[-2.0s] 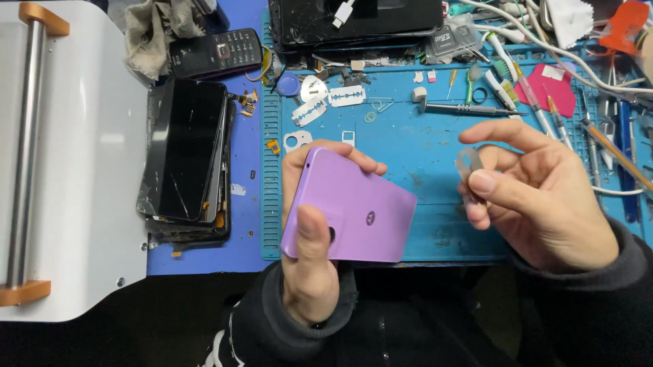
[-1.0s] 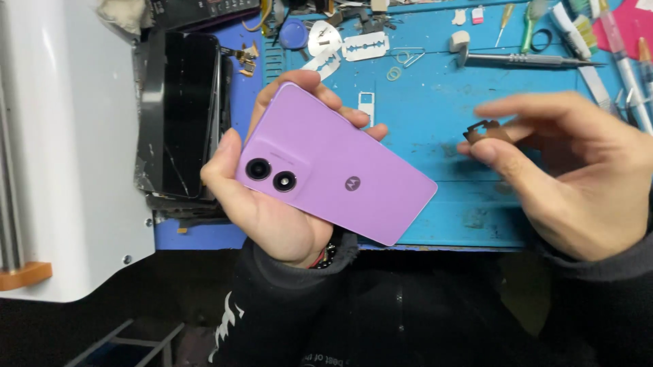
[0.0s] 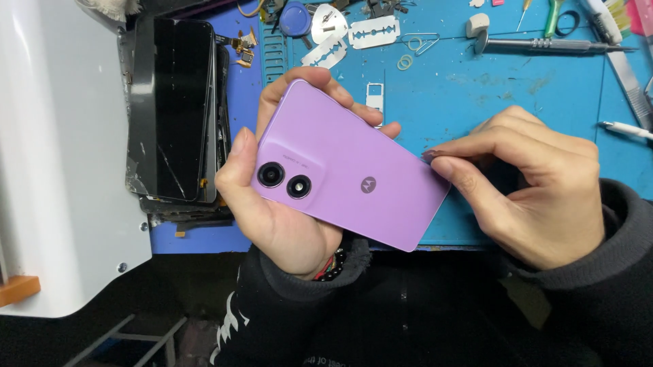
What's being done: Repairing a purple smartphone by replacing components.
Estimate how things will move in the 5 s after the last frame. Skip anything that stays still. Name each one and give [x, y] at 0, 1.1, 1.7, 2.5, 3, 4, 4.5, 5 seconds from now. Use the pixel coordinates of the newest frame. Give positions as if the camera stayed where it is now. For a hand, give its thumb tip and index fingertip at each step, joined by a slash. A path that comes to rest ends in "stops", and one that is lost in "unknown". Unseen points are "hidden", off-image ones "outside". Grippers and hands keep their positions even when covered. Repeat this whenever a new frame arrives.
purple smartphone: [350, 167] [349, 171] [351, 189] [356, 182] [356, 163] [369, 178] stops
thin metal razor blade: [432, 155] [431, 166] [430, 178] [440, 169] [448, 164] [440, 168] [440, 159] [441, 161]
left hand: [238, 136]/[316, 97] [241, 135]/[319, 98] [242, 142]/[316, 93] [157, 174]/[286, 56] [196, 178]/[309, 66] [227, 142]/[320, 70] [218, 139]/[313, 57] [215, 145]/[312, 59]
right hand: [442, 163]/[443, 151] [441, 173]/[442, 154] [438, 192]/[441, 177] [447, 181]/[452, 169] [457, 175]/[461, 150] [450, 178]/[453, 166] [451, 167]/[454, 156] [452, 172]/[459, 159]

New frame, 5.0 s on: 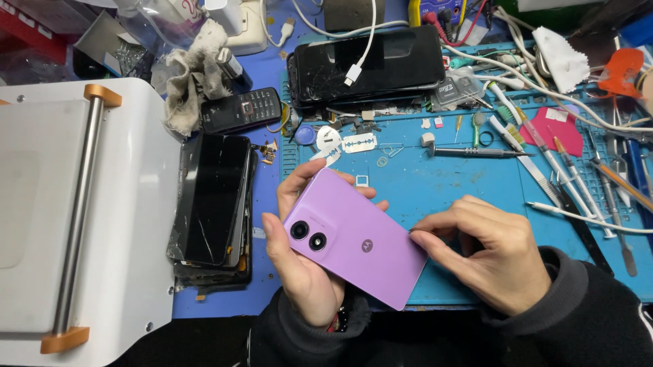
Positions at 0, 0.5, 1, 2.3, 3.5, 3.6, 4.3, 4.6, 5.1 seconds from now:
purple smartphone: [355, 238] [350, 224] [350, 225] [355, 240] [354, 236] stops
thin metal razor blade: [411, 231] [413, 225] [409, 225] [385, 206] [369, 168] [365, 164] [364, 165] stops
left hand: [259, 214]/[319, 163] [253, 207]/[327, 158] [266, 208]/[330, 164] [266, 232]/[346, 161] [261, 235]/[351, 160] [264, 233]/[354, 160] [265, 232]/[353, 164] [264, 234]/[353, 159] [265, 234]/[349, 154]
right hand: [420, 239]/[423, 230] [421, 230]/[424, 218] [417, 232]/[417, 221] [392, 212]/[395, 205] [382, 173]/[380, 163] [373, 169]/[375, 164] [372, 171]/[374, 166] [368, 169]/[370, 164] [369, 172]/[368, 163]

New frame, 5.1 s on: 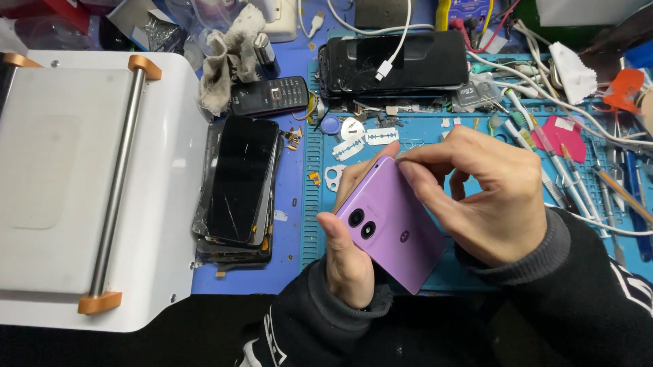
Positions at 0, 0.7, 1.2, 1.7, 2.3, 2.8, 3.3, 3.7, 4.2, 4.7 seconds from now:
thin metal razor blade: [400, 160] [407, 167] [417, 187] [430, 203] [433, 211] [438, 217] [453, 240] [456, 209] [407, 165] [407, 164]
right hand: [409, 167]/[410, 158] [416, 175]/[414, 165] [427, 195]/[427, 186] [437, 210]/[437, 202] [439, 219]/[439, 209] [444, 228]/[444, 215] [459, 249]/[458, 239] [464, 220]/[463, 204] [418, 168]/[416, 161] [417, 168]/[417, 163]

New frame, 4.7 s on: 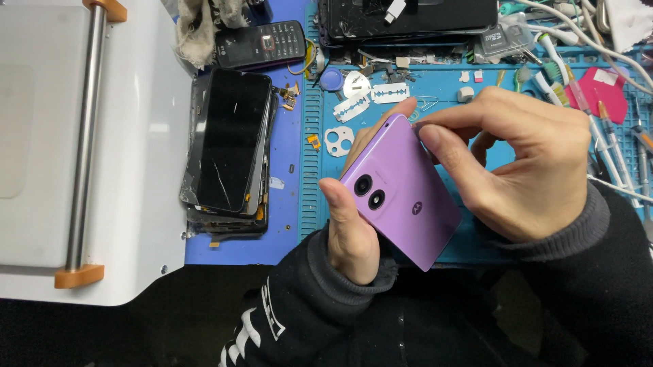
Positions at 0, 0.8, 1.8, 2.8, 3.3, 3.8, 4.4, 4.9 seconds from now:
thin metal razor blade: [419, 125] [427, 141] [460, 202] [426, 120] [423, 123] [427, 131] [446, 174] [458, 199]
left hand: [316, 184]/[402, 114] [319, 178]/[399, 105] [319, 166]/[397, 106] [324, 172]/[404, 108] [322, 170]/[404, 103] [321, 170]/[400, 99] [317, 167]/[397, 96] [314, 163]/[395, 100]
right hand: [431, 130]/[432, 123] [437, 151]/[439, 142] [468, 211]/[469, 201] [443, 125]/[440, 116] [435, 132]/[435, 123] [438, 141]/[435, 128] [454, 185]/[452, 176] [464, 210]/[466, 200]

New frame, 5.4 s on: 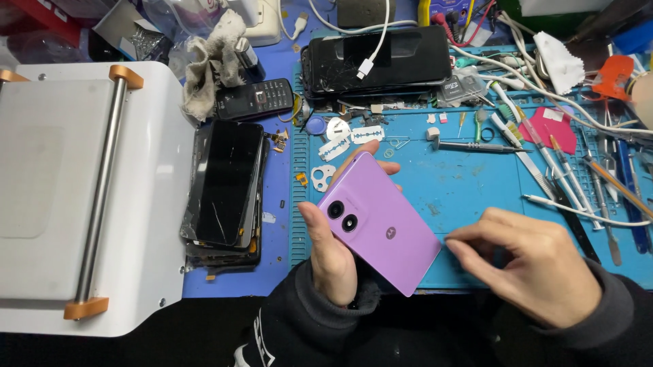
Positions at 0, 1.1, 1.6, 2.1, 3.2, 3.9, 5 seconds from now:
thin metal razor blade: [446, 241] [388, 163] [388, 163] [399, 179] [433, 225] [440, 235] [404, 167]
left hand: [292, 203]/[371, 147] [298, 213]/[376, 148] [298, 211]/[373, 144] [297, 214]/[372, 142] [297, 210]/[371, 145] [299, 214]/[378, 148] [301, 218]/[384, 148]
right hand: [455, 250]/[454, 237] [398, 168]/[397, 159] [398, 169]/[398, 159] [411, 187]/[410, 178] [440, 237]/[440, 228] [451, 249]/[456, 241] [411, 173]/[414, 164]

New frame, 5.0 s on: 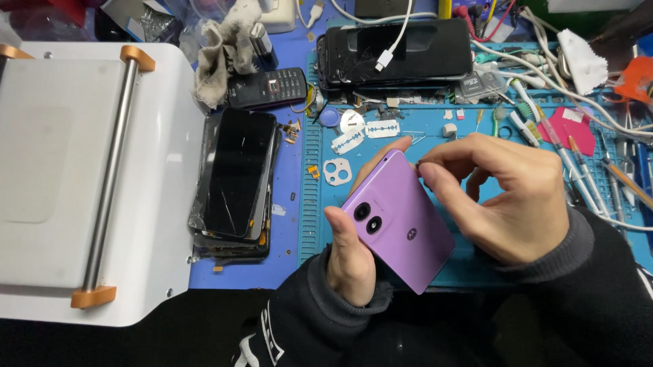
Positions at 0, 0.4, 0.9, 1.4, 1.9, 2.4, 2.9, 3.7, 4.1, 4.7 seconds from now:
thin metal razor blade: [420, 165] [417, 166] [410, 165] [410, 163] [409, 166] [420, 180] [439, 218] [453, 244] [463, 214] [413, 169]
left hand: [321, 212]/[401, 146] [321, 211]/[399, 151] [324, 213]/[397, 146] [329, 208]/[392, 142] [329, 210]/[383, 137] [331, 212]/[385, 143] [328, 213]/[388, 141] [324, 214]/[389, 145] stops
right hand: [428, 172]/[431, 163] [427, 171]/[425, 161] [420, 171]/[419, 163] [418, 168]/[416, 162] [416, 175]/[416, 167] [427, 190]/[427, 183] [445, 229]/[447, 220] [456, 251]/[460, 242] [473, 228]/[471, 218] [428, 174]/[420, 162]

